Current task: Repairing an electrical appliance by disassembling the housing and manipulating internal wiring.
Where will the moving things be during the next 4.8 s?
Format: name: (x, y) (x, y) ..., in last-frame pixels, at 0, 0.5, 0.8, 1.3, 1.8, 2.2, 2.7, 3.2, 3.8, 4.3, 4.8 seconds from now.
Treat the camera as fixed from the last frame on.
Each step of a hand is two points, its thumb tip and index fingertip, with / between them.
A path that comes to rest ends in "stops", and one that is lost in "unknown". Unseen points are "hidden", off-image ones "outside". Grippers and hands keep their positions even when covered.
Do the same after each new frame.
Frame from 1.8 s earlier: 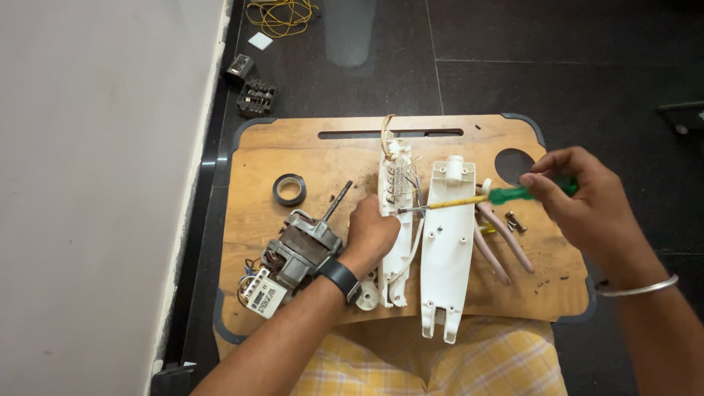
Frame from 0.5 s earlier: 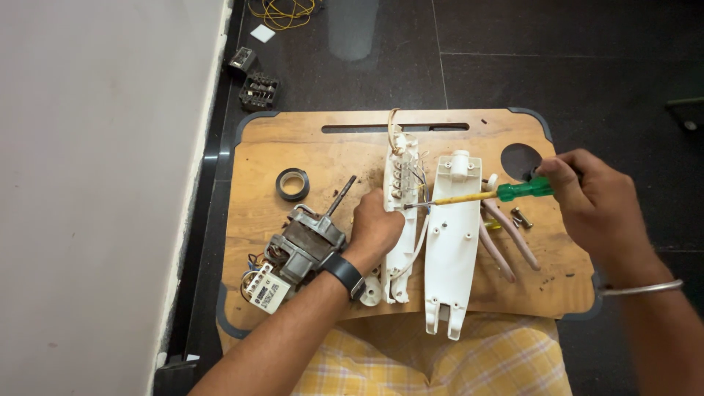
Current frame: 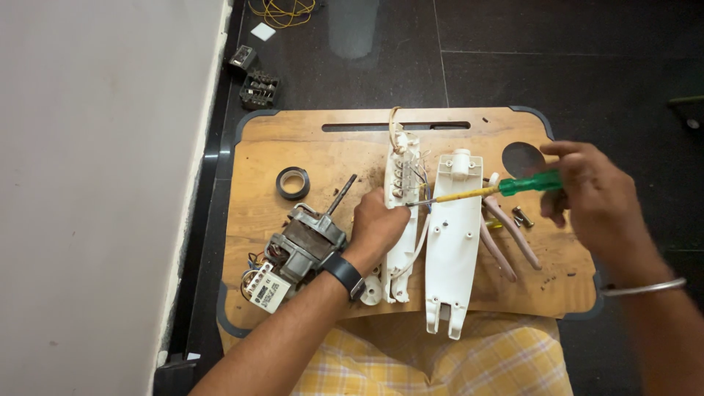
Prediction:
green-handled screwdriver: (498, 188) (499, 187) (500, 190) (498, 187) (500, 187) (499, 188) (500, 182) (527, 174) (523, 184) (533, 173) (543, 185)
small dark screw: (408, 205) (409, 204) (409, 204) (410, 205) (410, 203) (410, 204) (410, 204) (426, 200) (441, 215) stops
left hand: (401, 210)/(400, 204) (396, 193)/(397, 210) (396, 192)/(398, 211) (399, 195)/(400, 209) (399, 196)/(400, 209) (397, 202)/(400, 205) stops
right hand: (554, 156)/(534, 159) (554, 185)/(549, 173) (563, 161)/(546, 175) (567, 156)/(542, 153) (566, 179)/(560, 173) (549, 182)/(566, 152) (561, 175)/(581, 148) (588, 164)/(612, 140) (575, 167)/(590, 144) (586, 162)/(607, 139) (622, 140)/(626, 139)

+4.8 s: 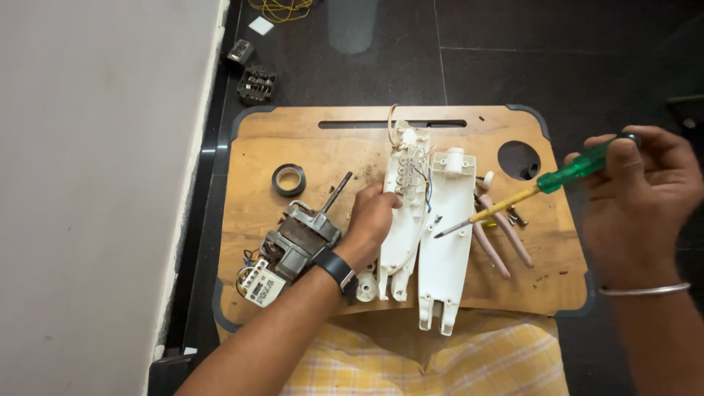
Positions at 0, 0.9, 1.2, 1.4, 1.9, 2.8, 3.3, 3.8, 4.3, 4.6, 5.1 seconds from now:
green-handled screwdriver: (539, 186) (460, 225) (459, 228) (459, 228) (475, 216) (476, 208) (472, 213) (469, 211) (482, 236) (488, 247) (491, 260)
white housing half with button slots: (404, 216) (403, 214) (402, 215) (398, 214) (395, 210) (398, 200) (386, 208) (390, 197) (390, 197) (390, 197) (406, 189)
four-button switch block with wires: (408, 174) (410, 173) (408, 175) (409, 171) (430, 168) (458, 161) (453, 164) (456, 165) (476, 194) (475, 211) (484, 225)
knotted off-white power cord: (392, 124) (398, 122) (397, 122) (397, 121) (383, 118) (378, 112) (439, 123) stops
left hand: (397, 201)/(400, 202) (401, 199)/(403, 183) (399, 199)/(400, 173) (396, 195)/(392, 180) (382, 193)/(371, 165) (379, 186)/(373, 163) (375, 189)/(363, 159) (420, 209)/(420, 197) (385, 283)/(375, 236) (387, 279)/(367, 238) (379, 253)/(375, 245)
right hand: (617, 142)/(621, 141) (411, 176)/(421, 189) (409, 178)/(422, 195) (414, 176)/(424, 194) (444, 163)/(445, 174) (471, 157)/(457, 158) (468, 159)/(456, 161) (472, 160)/(457, 161) (493, 186)/(477, 183) (497, 202)/(494, 206) (505, 216)/(480, 211)

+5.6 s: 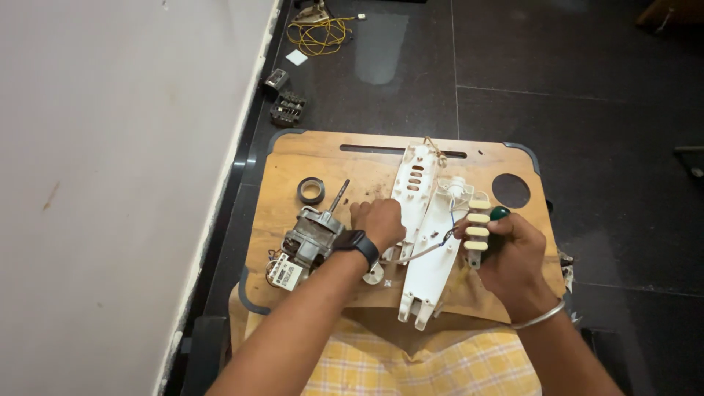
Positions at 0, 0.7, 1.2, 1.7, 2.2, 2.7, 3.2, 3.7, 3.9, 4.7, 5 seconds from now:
green-handled screwdriver: (473, 262) (477, 272) (473, 269) (473, 272) (452, 285) (444, 296) (449, 293) (471, 288) (467, 283) (451, 281) (455, 276)
white housing half with button slots: (411, 201) (402, 189) (408, 189) stops
four-button switch block with wires: (477, 228) (486, 244) (475, 248) (482, 238) (464, 248) (455, 257) (446, 267) (457, 261) (450, 256) (418, 232) (406, 223)
knotted off-white power cord: (438, 154) (438, 154) (447, 155) (365, 126) (345, 148) (403, 148) stops
left hand: (395, 228)/(392, 224) (376, 199)/(378, 198) (445, 131)/(447, 138) (354, 104)/(355, 104) (328, 124)/(334, 119) (403, 266)/(402, 258) (403, 252)/(397, 243) (387, 233)/(380, 231) (393, 238)/(390, 234) (430, 264)/(404, 228) (400, 237)/(403, 236)
right hand: (498, 223)/(471, 220) (506, 242)/(480, 227) (500, 247)/(473, 229) (499, 229)/(472, 231) (473, 236)/(446, 242) (465, 244)/(433, 238) (458, 255)/(429, 241) (467, 245)/(443, 246) (465, 251)/(447, 239) (442, 241)/(440, 242) (429, 242)/(427, 228)

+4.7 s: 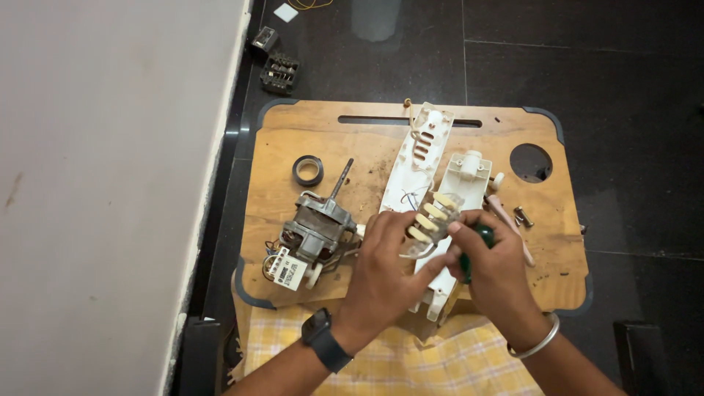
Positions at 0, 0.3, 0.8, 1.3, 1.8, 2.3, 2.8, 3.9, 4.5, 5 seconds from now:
four-button switch block with wires: (431, 220) (418, 210) (405, 212) (404, 207) (394, 205) (415, 218) (402, 244) (414, 252) (415, 258) (413, 259)
left hand: (447, 257)/(417, 217) (412, 227)/(415, 224) (401, 223)/(410, 221) (398, 218)/(410, 218) (385, 212)/(392, 214) (402, 223)/(416, 216) (406, 229)/(416, 234) (410, 229)/(401, 202) (405, 230)/(412, 218) (395, 233)/(403, 218)
right hand: (457, 228)/(455, 228) (443, 230)/(441, 214) (441, 227)/(437, 224) (453, 224)/(447, 218) (475, 212)/(463, 210) (445, 224)/(429, 223) (432, 243)/(429, 241) (438, 244)/(428, 235) (442, 246)/(446, 226) (449, 242)/(445, 225)

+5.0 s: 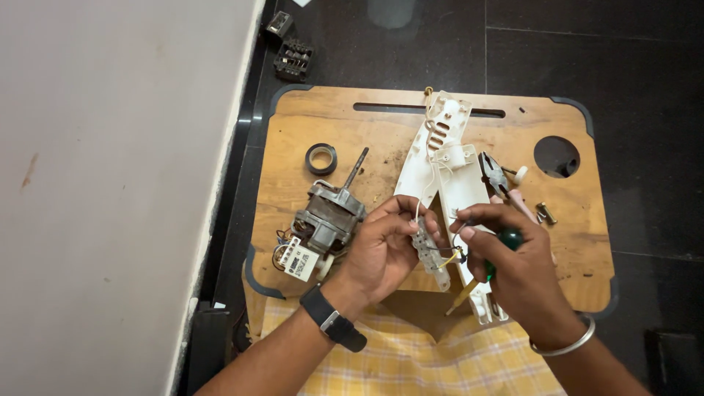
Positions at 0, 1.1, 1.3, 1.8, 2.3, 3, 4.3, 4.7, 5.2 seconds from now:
green-handled screwdriver: (484, 273) (492, 264) (489, 266) (491, 265) (495, 269) (501, 263) (496, 268) (493, 273) (476, 278)
four-button switch block with wires: (429, 252) (436, 243) (431, 242) (427, 238) (422, 236) (406, 231) (397, 241) stops
left hand: (411, 226)/(420, 210) (426, 214)/(419, 201) (413, 205)/(415, 200) (410, 201)/(415, 197) (405, 196)/(409, 193) (392, 186)/(396, 183) (375, 185)/(387, 199) (378, 184)/(386, 197) (380, 189)/(386, 197)
right hand: (466, 236)/(462, 218) (497, 213)/(494, 199) (496, 219)/(494, 211) (493, 225)/(489, 213) (496, 223)/(495, 217) (509, 223)/(504, 216) (495, 227)/(490, 227) (489, 232)/(478, 229) (487, 240)/(496, 232)

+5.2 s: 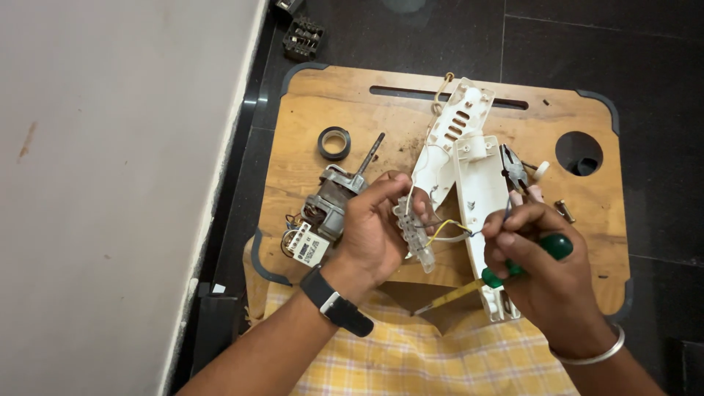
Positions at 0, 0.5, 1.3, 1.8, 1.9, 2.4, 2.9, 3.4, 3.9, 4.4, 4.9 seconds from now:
green-handled screwdriver: (493, 276) (509, 298) (537, 290) (520, 293) (517, 295) (504, 287) (504, 283) (510, 280) (541, 284) (554, 303) (545, 243)
four-button switch block with wires: (412, 232) (419, 245) (463, 215) (465, 223) (466, 225) (472, 215) (467, 216) (457, 216) (443, 216) stops
left hand: (398, 178)/(403, 186) (407, 192)/(410, 198) (458, 210)/(454, 173) (464, 229)/(461, 179) (467, 233)/(463, 181) (450, 202)/(459, 164) (454, 215)/(468, 180) (439, 203)/(452, 180) (425, 198)/(447, 193) (427, 198)/(444, 194) (423, 194)/(440, 191)
right hand: (508, 237)/(518, 229) (461, 271)/(461, 259) (513, 237)/(511, 227) (500, 236)/(498, 231) (494, 240)/(493, 235) (485, 240)/(489, 229) (485, 234)/(485, 223) (508, 243)/(516, 239) (488, 251)/(491, 238) (483, 270)/(484, 256) (474, 232)/(472, 225)

